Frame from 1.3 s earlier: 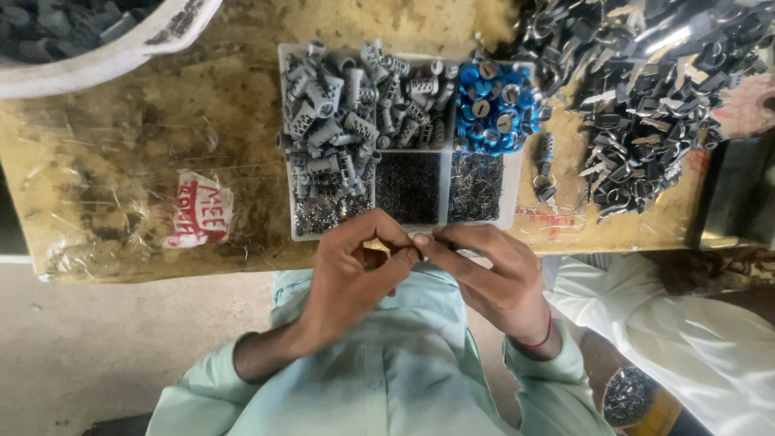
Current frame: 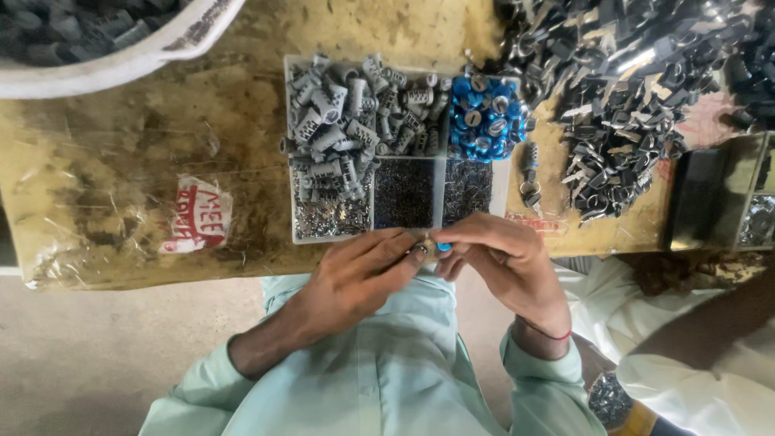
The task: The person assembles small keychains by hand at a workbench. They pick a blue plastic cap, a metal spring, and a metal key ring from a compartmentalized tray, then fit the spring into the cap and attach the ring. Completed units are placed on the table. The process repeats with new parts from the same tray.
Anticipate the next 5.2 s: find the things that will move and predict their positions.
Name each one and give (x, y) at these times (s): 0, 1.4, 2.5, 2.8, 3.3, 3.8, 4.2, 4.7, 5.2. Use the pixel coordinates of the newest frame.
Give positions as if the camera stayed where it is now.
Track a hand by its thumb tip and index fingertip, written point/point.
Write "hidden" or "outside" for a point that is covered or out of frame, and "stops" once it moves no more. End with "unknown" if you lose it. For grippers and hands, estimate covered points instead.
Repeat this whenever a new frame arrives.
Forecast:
black-headed keys on a ring with a lock cylinder attached: (530, 183) (485, 246) (427, 247) hidden hidden hidden hidden hidden hidden
blue cap: (443, 246) (439, 261) hidden hidden hidden hidden hidden hidden hidden
small metal lock insert: hidden hidden hidden hidden hidden hidden (362, 218) (419, 235) (414, 244)
left hand: (398, 271)/(413, 256) (429, 268)/(438, 242) (421, 279)/(425, 256) (387, 267)/(392, 256) (341, 230)/(347, 221) (352, 234)/(342, 229) (358, 235)/(356, 208) (409, 243)/(413, 226) (403, 245)/(414, 226)
right hand: (459, 251)/(445, 234) (472, 264)/(512, 244) (426, 287)/(445, 239) (519, 174)/(565, 129) (409, 215)/(418, 205) (412, 210)/(413, 197) (425, 206)/(427, 203) (439, 235)/(431, 236) (424, 243)/(420, 237)

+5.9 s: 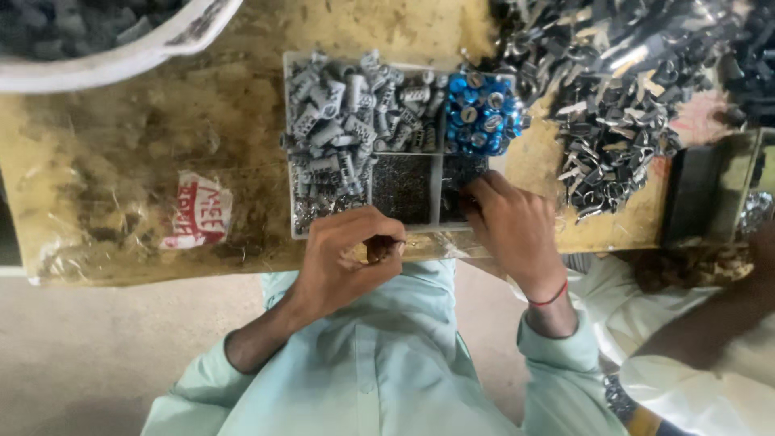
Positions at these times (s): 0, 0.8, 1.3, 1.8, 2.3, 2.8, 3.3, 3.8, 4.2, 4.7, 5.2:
grey lock cylinder: hidden hidden hidden hidden hidden (433, 244) (419, 250) (416, 245) (415, 249) (420, 241) (411, 246)
blue cap: hidden hidden hidden hidden hidden hidden hidden hidden hidden (479, 191) (419, 246)
small metal lock insert: (398, 246) (413, 248) (418, 250) (412, 262) (405, 245) (412, 263) (411, 252) hidden hidden hidden hidden
left hand: (396, 250)/(399, 236) (407, 251)/(411, 240) (409, 253)/(414, 244) (405, 273)/(414, 259) (399, 248)/(403, 241) (408, 262)/(411, 264) (408, 258)/(398, 258) (405, 249)/(406, 245) (409, 256)/(413, 241) (401, 255)/(419, 240) (412, 268)/(404, 260)
right hand: (468, 205)/(470, 195) (422, 262)/(427, 254) (424, 260)/(432, 250) (413, 276)/(418, 264) (427, 80)/(417, 63) (429, 252)/(430, 223) (435, 250)/(416, 231) (449, 263)/(420, 230) (414, 270)/(415, 218) (486, 189)/(487, 191) (433, 243)/(436, 231)

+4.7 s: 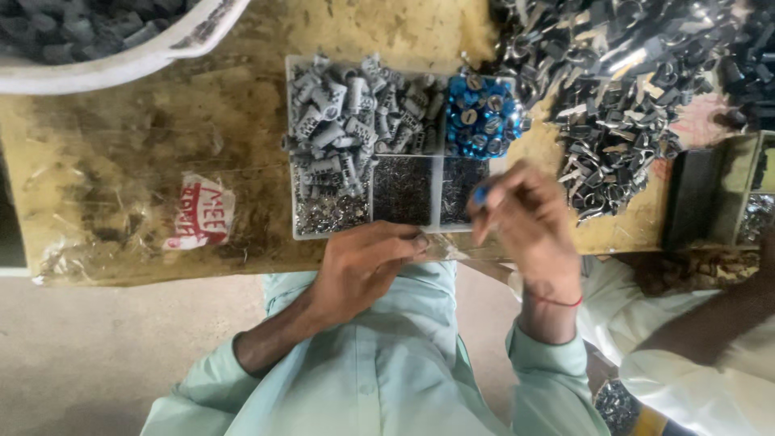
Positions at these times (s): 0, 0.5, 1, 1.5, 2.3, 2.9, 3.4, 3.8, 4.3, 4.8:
grey lock cylinder: (421, 243) (412, 248) (427, 261) (420, 244) hidden hidden (535, 168) stops
blue cap: (480, 194) (420, 249) (435, 266) (428, 247) (425, 247) (485, 211) (540, 178) stops
black-headed keys on a ring: hidden hidden hidden (580, 175) (444, 247) (494, 223) (538, 201) stops
left hand: (402, 257)/(420, 243) (413, 270)/(405, 262) (431, 276)/(440, 251) (421, 257)/(432, 233) (416, 254)/(423, 230) (387, 241)/(387, 221) (346, 222)/(343, 215) (348, 230)/(356, 198) (399, 238)/(406, 230) (406, 242)/(408, 215)
right hand: (486, 191)/(488, 193) (434, 245)/(437, 234) (488, 223)/(482, 221) (573, 173)/(581, 165) (468, 253)/(458, 240) (538, 207)/(561, 173) (401, 209)/(403, 190) (418, 202)/(413, 192) (432, 238)/(423, 236) (421, 242)/(425, 232)

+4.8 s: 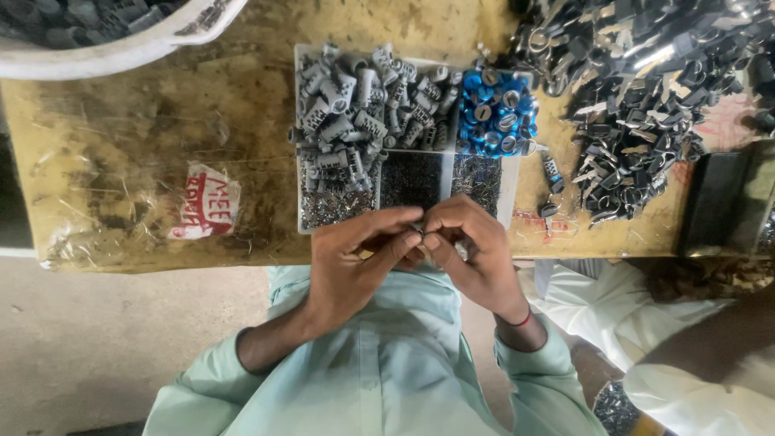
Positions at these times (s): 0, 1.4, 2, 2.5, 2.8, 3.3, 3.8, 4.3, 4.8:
grey lock cylinder: hidden hidden hidden hidden hidden hidden (432, 103) (421, 232) (419, 232)
small metal lock insert: (420, 231) (428, 236) (427, 240) (410, 235) (412, 240) (422, 251) (423, 255) (409, 237) hidden
left hand: (414, 239)/(417, 212) (419, 240)/(424, 233) (418, 242)/(421, 234) (406, 238)/(413, 239) (406, 243)/(413, 245) (414, 256)/(419, 256) (417, 260)/(423, 258) (402, 239)/(403, 237) (409, 235)/(401, 237)
right hand: (429, 239)/(434, 229) (433, 249)/(445, 240) (431, 248)/(442, 231) (440, 199)/(440, 179) (406, 93)/(417, 81) (435, 113)/(440, 102) (431, 119)/(450, 101) (428, 237)/(421, 214) (435, 235)/(420, 228)

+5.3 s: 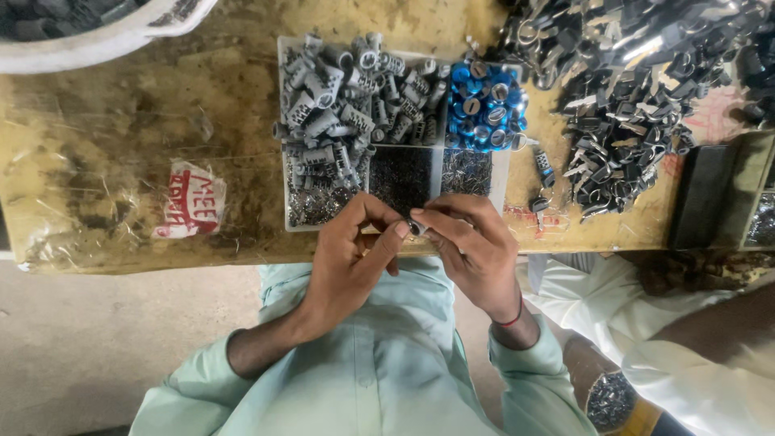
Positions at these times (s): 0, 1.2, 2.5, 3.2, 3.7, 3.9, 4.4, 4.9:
grey lock cylinder: (542, 161) (542, 161) (542, 161) (492, 212) (391, 209) (383, 135) outside outside
blue cap: (546, 172) (546, 172) (546, 172) (501, 216) (407, 215) (391, 137) outside outside
black-headed keys on a ring: (542, 196) (542, 196) (542, 196) (497, 247) (435, 238) (460, 225) hidden hidden
grey lock cylinder: (414, 228) (417, 258) (419, 256) (430, 252) (413, 251) hidden hidden hidden
blue cap: hidden (500, 140) (427, 258) (441, 253) (429, 252) hidden hidden hidden
left hand: (403, 228)/(396, 230) (416, 269)/(422, 259) (422, 268)/(433, 245) (429, 259)/(438, 235) (426, 266)/(430, 252) (387, 263)/(387, 248) (328, 230)/(341, 209) (347, 222)/(342, 214)
right hand: (428, 230)/(420, 212) (503, 143)/(513, 139) (442, 266)/(436, 227) (481, 259)/(519, 252) (419, 270)/(445, 227) (473, 250)/(475, 196) (401, 202)/(410, 190) (406, 189)/(406, 177)

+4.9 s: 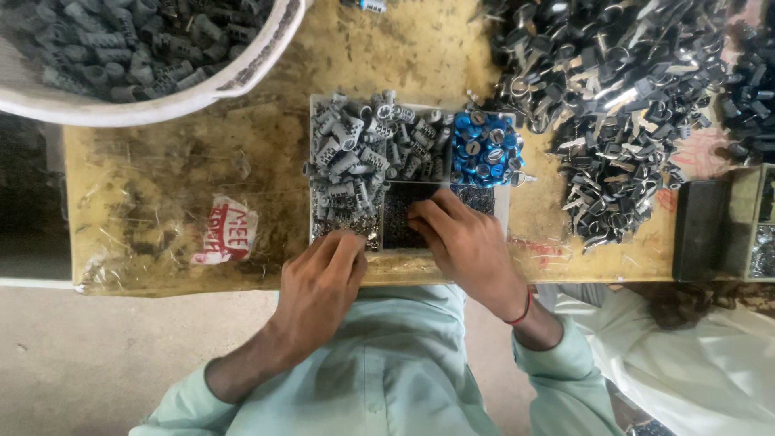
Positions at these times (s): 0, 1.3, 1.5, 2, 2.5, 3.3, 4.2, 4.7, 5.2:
left hand: (362, 255)/(358, 247) (403, 260)/(410, 250) (405, 256)/(411, 244) (410, 251)/(414, 237) (406, 252)/(409, 229) (409, 259)/(410, 243) (423, 262)/(423, 251) (418, 258)/(424, 255) (411, 254)/(418, 251)
right hand: (416, 224)/(416, 214) (421, 254)/(413, 255) (421, 252)/(414, 250) (427, 246)/(426, 241) (424, 249)/(426, 243) (424, 254)/(429, 236) (490, 251)/(493, 245) (437, 262)/(443, 259) (424, 265)/(426, 266)

